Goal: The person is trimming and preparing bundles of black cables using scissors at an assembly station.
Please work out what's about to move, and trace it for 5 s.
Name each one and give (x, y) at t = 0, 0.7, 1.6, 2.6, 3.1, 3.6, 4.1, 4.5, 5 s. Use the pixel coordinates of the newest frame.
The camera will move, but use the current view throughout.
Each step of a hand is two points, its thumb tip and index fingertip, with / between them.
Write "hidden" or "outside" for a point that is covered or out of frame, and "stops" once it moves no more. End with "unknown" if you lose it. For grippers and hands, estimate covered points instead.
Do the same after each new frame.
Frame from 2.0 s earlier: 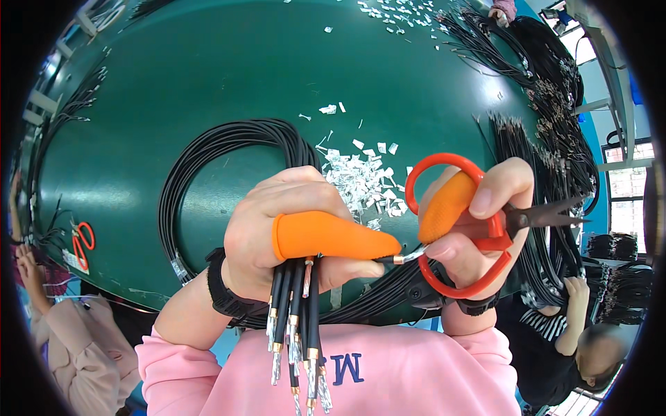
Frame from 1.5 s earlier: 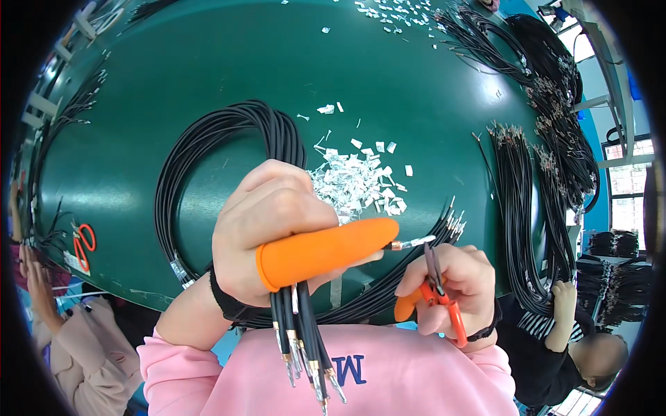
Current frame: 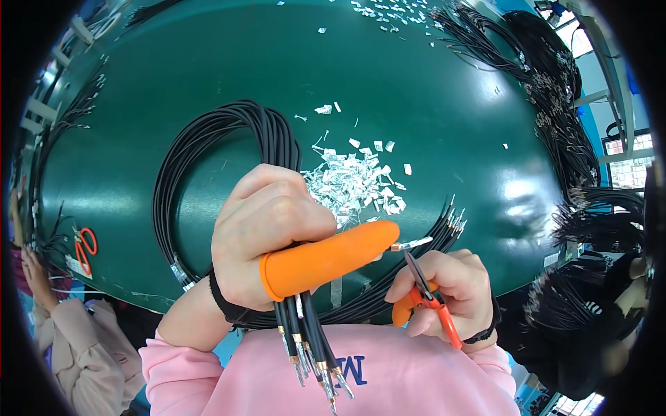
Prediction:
red-handled scissors: (430, 298) (451, 294) (441, 305) (429, 300) (429, 296) (435, 274) (505, 231) (472, 207) (441, 193)
single black cable: (394, 248) (388, 249) (393, 263) (397, 256) (397, 250) (399, 221) (400, 216) (391, 235) (395, 245)
left hand: (342, 250)/(336, 241) (356, 246)/(353, 239) (361, 276)/(325, 246) (359, 269)/(325, 249) (361, 267)/(327, 247) (331, 264)/(364, 223) (363, 238)/(373, 221) (375, 239)/(374, 213) (374, 259)/(367, 231)
right hand: (392, 337)/(397, 288) (418, 338)/(417, 288) (410, 356)/(406, 304) (392, 340)/(399, 292) (389, 331)/(402, 283) (402, 296)/(419, 260) (461, 238)/(472, 224) (421, 248)/(444, 193) (408, 242)/(409, 207)

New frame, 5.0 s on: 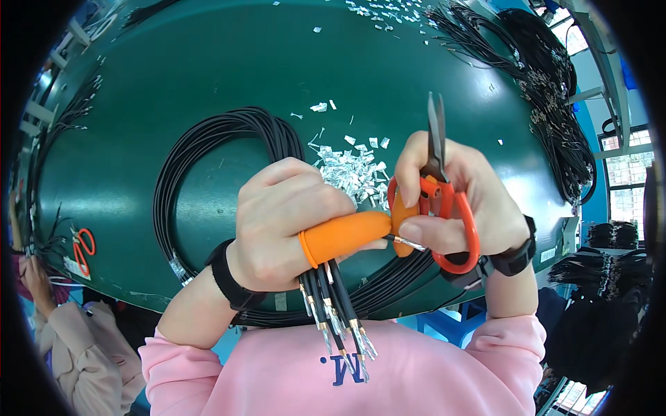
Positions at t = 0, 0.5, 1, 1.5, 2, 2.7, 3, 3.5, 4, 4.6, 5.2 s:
red-handled scissors: (436, 185) (464, 199) (453, 164) (423, 190) (424, 186) (420, 183) (423, 188) (437, 190) (446, 166) (437, 157) (469, 225)
bundle of black cables: (208, 130) (204, 137) (197, 134) (194, 136) (167, 153) (163, 153) (154, 158) (162, 156) (156, 160) (163, 153) (163, 145)
single black cable: (391, 237) (386, 219) (377, 200) (357, 207) (373, 211) (368, 209) (371, 210) (361, 202) (345, 170) (357, 183) (379, 163)
left hand: (371, 252)/(363, 224) (368, 228)/(357, 210) (364, 213)/(353, 196) (367, 227)/(356, 176) (368, 236)/(353, 176) (363, 224)/(334, 167) (358, 231)/(341, 191) (341, 206)/(326, 187) (337, 188)/(344, 159) (353, 217)/(340, 185) (351, 174)/(341, 160)
right hand: (404, 233)/(405, 199) (402, 232)/(435, 183) (421, 173)/(423, 142) (357, 232)/(392, 171) (373, 229)/(408, 161) (366, 229)/(405, 163) (356, 235)/(397, 169) (356, 218)/(415, 161) (348, 174)/(419, 115) (349, 193)/(411, 114) (423, 274)/(438, 206)

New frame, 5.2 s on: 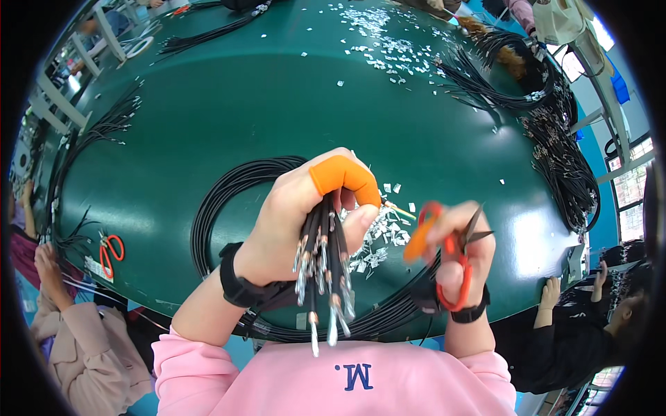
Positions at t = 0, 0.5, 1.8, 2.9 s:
red-handled scissors: (454, 248) (414, 268) (482, 170) (467, 222)
bundle of black cables: (233, 179) (236, 181) (216, 225) (238, 177)
single black cable: (387, 204) (392, 214) (388, 171) (382, 219)
left hand: (368, 212)/(361, 202) (372, 223)/(364, 209) (339, 181)/(330, 171) (365, 220)/(382, 203)
right hand: (419, 283)/(431, 236) (386, 295)/(392, 275) (445, 178)/(464, 149) (423, 242)/(444, 206)

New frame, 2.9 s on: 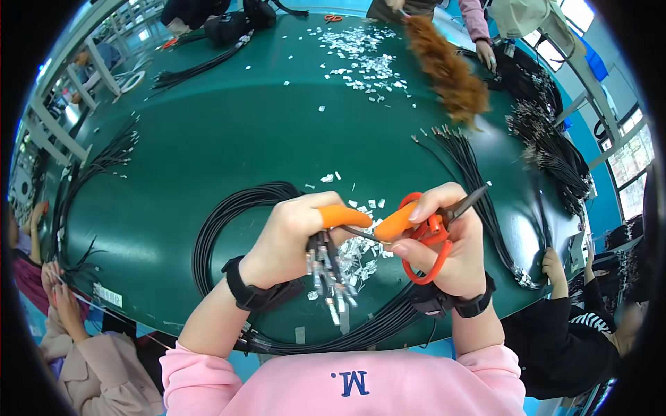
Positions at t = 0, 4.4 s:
right hand: (397, 250)/(412, 215) (374, 241)/(344, 235)

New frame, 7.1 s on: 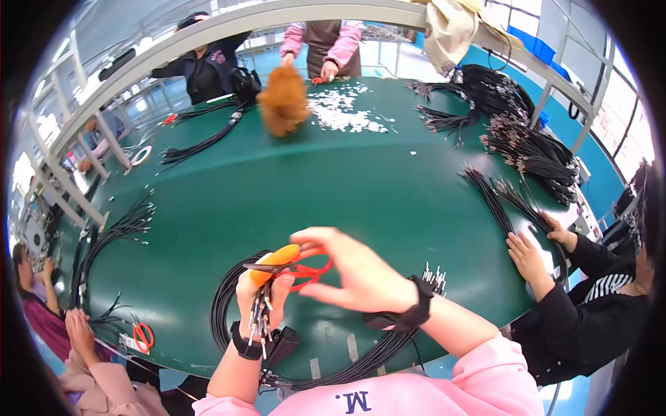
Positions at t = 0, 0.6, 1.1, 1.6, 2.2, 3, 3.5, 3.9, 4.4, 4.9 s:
red-handled scissors: (295, 269) (285, 251) (402, 298) (414, 321) (421, 278) (376, 220) (374, 230) (383, 239) (402, 202) (392, 195)
bundle of black cables: (224, 291) (295, 377) (246, 314) (271, 246) (218, 287) (235, 265) (241, 258) (244, 254) (231, 244) (226, 244)
single black cable: hidden hidden hidden hidden (305, 257) (331, 249) (337, 266) (342, 270) (301, 253) (287, 248)
left hand: (293, 273)/(288, 247) (281, 257)/(274, 233) (288, 261)/(288, 248) (253, 239)/(256, 222) (292, 254)/(298, 241) (324, 258)/(324, 246) (327, 269)/(319, 257) (327, 269)/(319, 256) (175, 232)/(203, 213) (263, 215)/(260, 202)
right hand: (312, 283)/(305, 233) (304, 268)/(284, 247) (404, 305)/(389, 288) (423, 324)/(407, 312) (414, 284)/(409, 268) (346, 255)/(357, 204) (347, 260)/(363, 199) (347, 261)/(370, 203) (388, 202)/(396, 184) (375, 200)/(383, 179)

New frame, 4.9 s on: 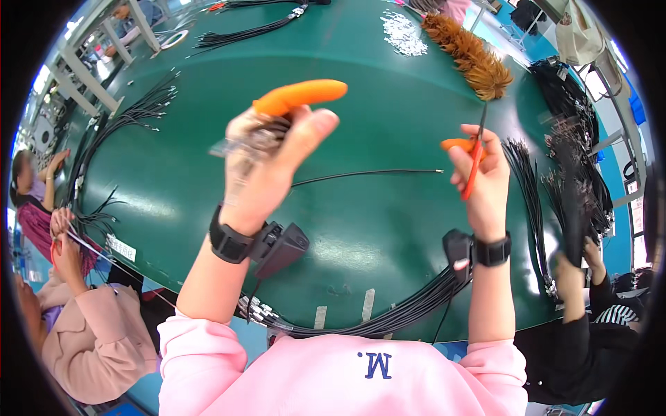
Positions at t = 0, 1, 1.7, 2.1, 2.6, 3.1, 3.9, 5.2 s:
red-handled scissors: (476, 154) (474, 185) (420, 205) (419, 205) (417, 211) (426, 217) (468, 220) (461, 179)
bundle of black cables: (260, 146) (257, 172) (268, 165) (268, 165) (269, 161) (265, 163) (259, 168) (270, 167)
left hand: (330, 118)/(329, 99) (403, 188)/(395, 169) (397, 202)/(398, 183) (398, 206)/(391, 190) (393, 208)/(389, 188) (394, 199)/(389, 180) (392, 197)/(391, 183) (397, 214)/(400, 195)
right hand: (457, 150)/(470, 131) (423, 197)/(460, 158) (381, 240)/(401, 175) (379, 244)/(397, 180) (379, 244)/(399, 186) (393, 241)/(414, 188) (430, 226)/(428, 216) (423, 193)/(447, 165)

